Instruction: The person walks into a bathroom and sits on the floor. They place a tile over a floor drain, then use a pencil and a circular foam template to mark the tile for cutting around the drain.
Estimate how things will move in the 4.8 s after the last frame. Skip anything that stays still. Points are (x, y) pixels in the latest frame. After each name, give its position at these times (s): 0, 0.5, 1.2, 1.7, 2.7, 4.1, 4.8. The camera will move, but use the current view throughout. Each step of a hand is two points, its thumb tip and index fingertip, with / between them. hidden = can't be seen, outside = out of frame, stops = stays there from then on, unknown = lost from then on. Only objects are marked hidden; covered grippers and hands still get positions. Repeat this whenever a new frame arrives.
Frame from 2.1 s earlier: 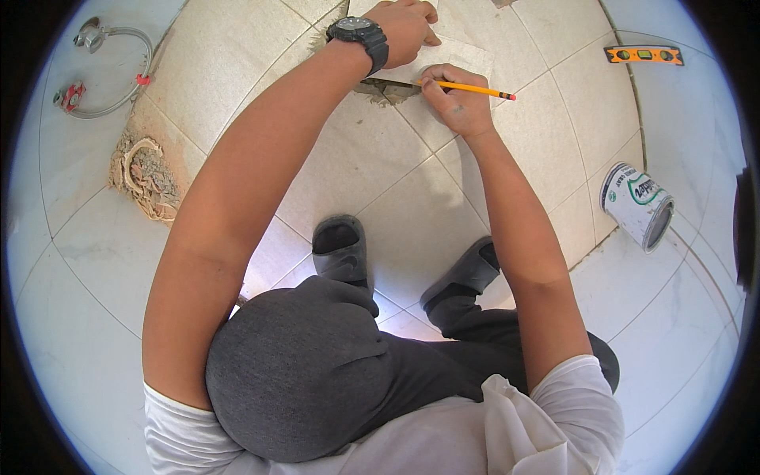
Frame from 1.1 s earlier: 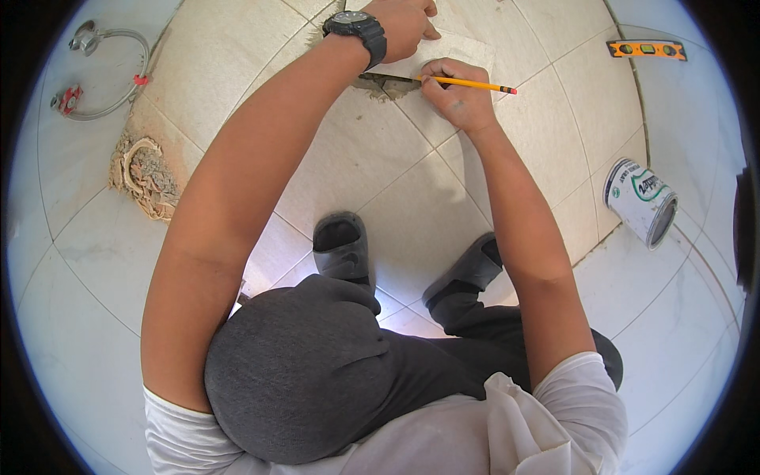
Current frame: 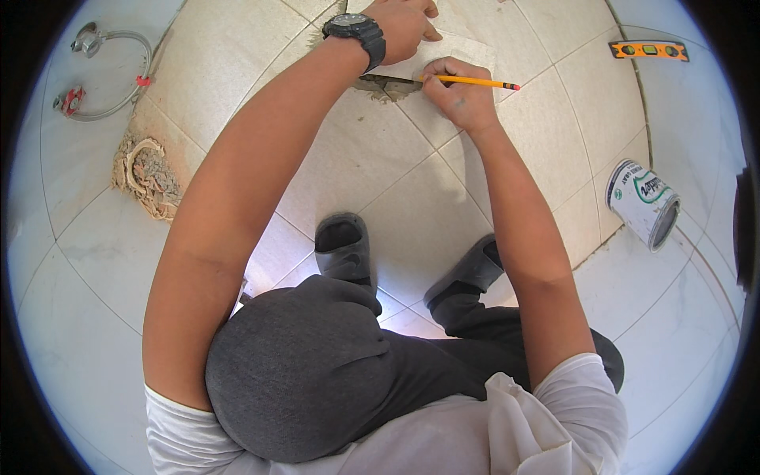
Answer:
yellow pencil: (470, 81) (490, 73) outside outside outside outside outside
L-shaped beige tile: (411, 11) (405, 8) outside outside (396, 28) (367, 53) (402, 31)
left hand: (411, 30)/(433, 35) (407, 33)/(436, 37) outside (203, 224)/(184, 215) (474, 80)/(457, 98) (437, 116)/(417, 122) (470, 95)/(454, 99)
right hand: (426, 79)/(426, 75) (445, 66)/(442, 69) outside outside outside outside outside

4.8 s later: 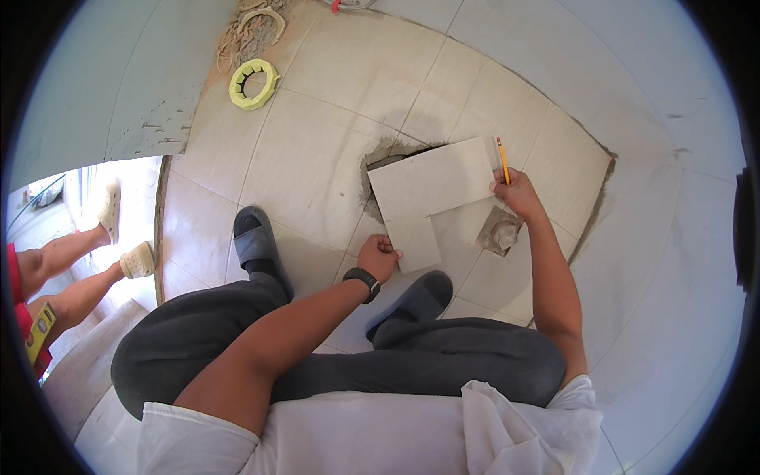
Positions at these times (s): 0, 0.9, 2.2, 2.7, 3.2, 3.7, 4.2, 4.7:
yellow pencil: (503, 163) (482, 212) (507, 206) (503, 206) (549, 224) (555, 213) (534, 172) (479, 142)
L-shaped beige tile: (420, 190) (410, 236) (432, 238) (434, 236) stops
yellow foam ring: (253, 84) (253, 84) (253, 84) (253, 84) (254, 86) (260, 89) (375, 102) (439, 163)
left hand: (398, 253)/(390, 244) (380, 297)/(376, 279) (408, 295)/(403, 282) (399, 296)/(388, 294) (258, 66)/(248, 58) (246, 95)/(242, 99) (361, 93)/(364, 80) (431, 151)/(429, 142)
right hand: (491, 186)/(495, 184) (480, 235)/(484, 232) (504, 229)/(513, 228) (503, 229)/(507, 223) (542, 242)/(554, 243) (549, 226)/(561, 233) (520, 187)/(527, 190) (463, 161)/(468, 163)

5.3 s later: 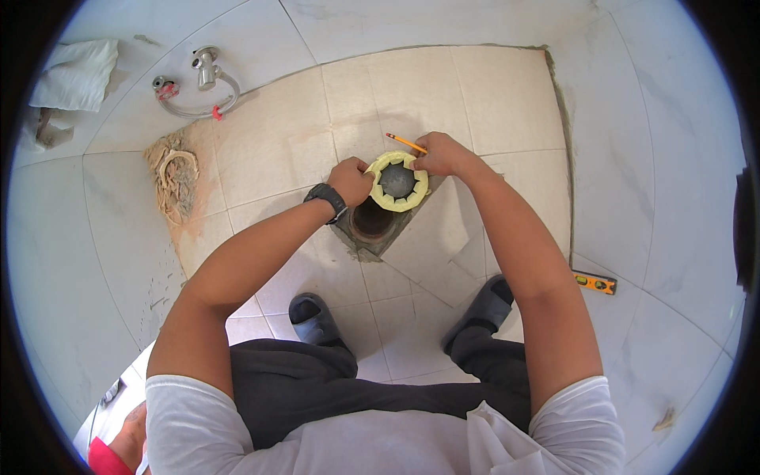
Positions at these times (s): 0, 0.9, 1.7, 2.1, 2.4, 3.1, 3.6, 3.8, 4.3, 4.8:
yellow pencil: (408, 144) (401, 137) (402, 137) (402, 137) (404, 135) (481, 144) (478, 144) (469, 156) (504, 136) (501, 154)
left hand: (372, 174)/(363, 169) (382, 200)/(378, 205) (385, 198)/(386, 201) (379, 195)/(380, 199) (382, 198)/(382, 199) (413, 285)/(410, 287) (414, 270)/(408, 273) (414, 268)/(404, 269) (378, 189)/(376, 198) (382, 205)/(376, 216)
right hand: (412, 169)/(418, 158) (406, 159)/(417, 151) (404, 158)/(415, 152) (405, 157)/(415, 151) (405, 155)/(417, 150) (484, 164)/(489, 160) (473, 166)/(482, 171) (466, 171)/(477, 176) (487, 127)/(486, 147) (481, 154)/(478, 150)

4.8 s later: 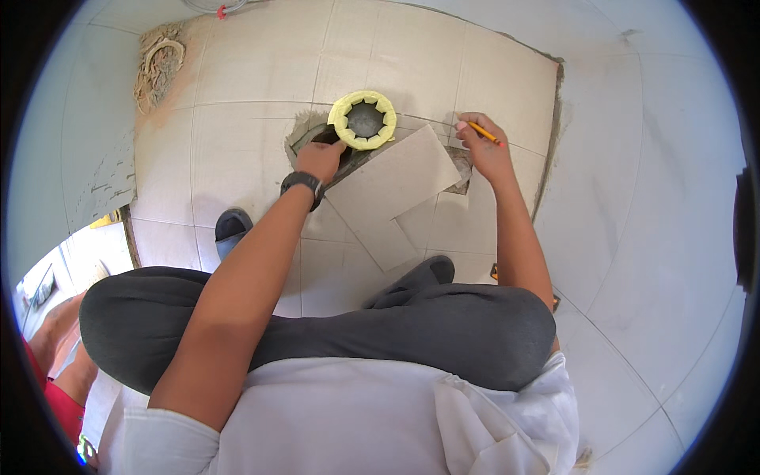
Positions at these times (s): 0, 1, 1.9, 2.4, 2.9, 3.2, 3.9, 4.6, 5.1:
yellow pencil: (480, 131) (449, 136) (443, 147) (448, 143) (451, 145) (461, 129) (382, 14) (376, 23) (369, 35)
L-shaped beige tile: (380, 191) (380, 192) (368, 197) (380, 196) (380, 195) (366, 183) (299, 81) stops
left hand: (344, 144)/(335, 155) (350, 174)/(346, 172) (342, 177)/(332, 177) (353, 178)/(345, 177) (356, 177)/(351, 175) (347, 155)/(339, 155) (257, 57)/(264, 66) (269, 55)/(272, 53) (249, 90)/(243, 89)
right hand: (459, 124)/(458, 121) (436, 130)/(437, 125) (429, 138)/(430, 134) (435, 134)/(437, 131) (437, 135)/(439, 133) (439, 121)/(441, 121) (362, 17)/(364, 16) (361, 22)/(367, 17) (354, 37)/(363, 24)

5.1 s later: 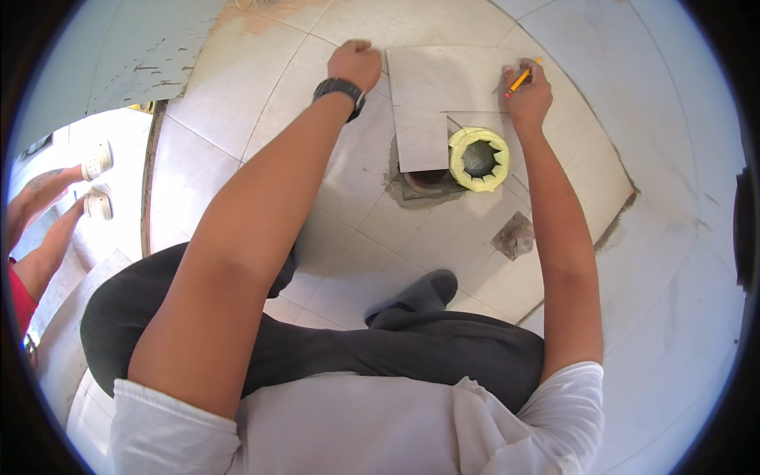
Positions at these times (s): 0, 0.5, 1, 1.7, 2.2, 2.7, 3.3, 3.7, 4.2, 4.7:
yellow pencil: (521, 78) (524, 99) (530, 98) (533, 102) (533, 103) (532, 103) (531, 102) (529, 104) (556, 114) (534, 139)
left hand: (379, 52)/(369, 44) (386, 111)/(383, 61) (393, 110)/(389, 60) stops
right hand: (508, 70)/(522, 64) (517, 114)/(520, 78) (517, 112)/(523, 77) (518, 114)/(526, 80) (517, 116)/(526, 84) (517, 116)/(525, 83) (516, 116)/(524, 84) (514, 116)/(522, 83) (541, 94)/(542, 84) (517, 128)/(519, 113)

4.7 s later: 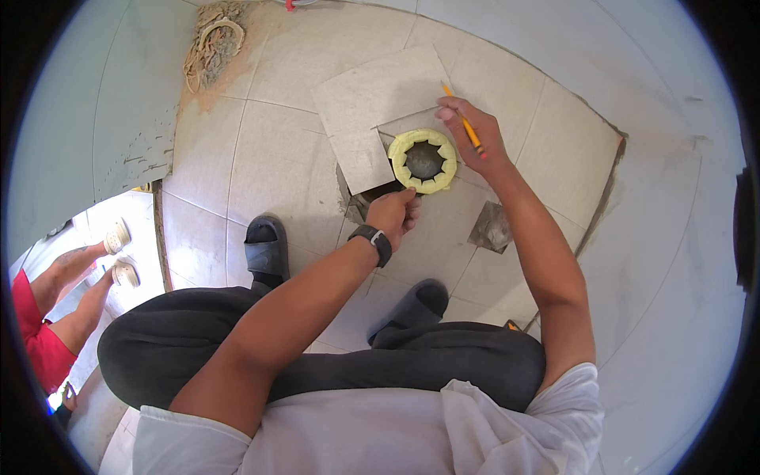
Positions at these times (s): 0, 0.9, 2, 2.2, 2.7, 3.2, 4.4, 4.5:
yellow pencil: (464, 121) (456, 148) (426, 98) stops
right hand: (440, 117)/(441, 102) (443, 145)/(440, 130) (400, 110)/(400, 110) stops

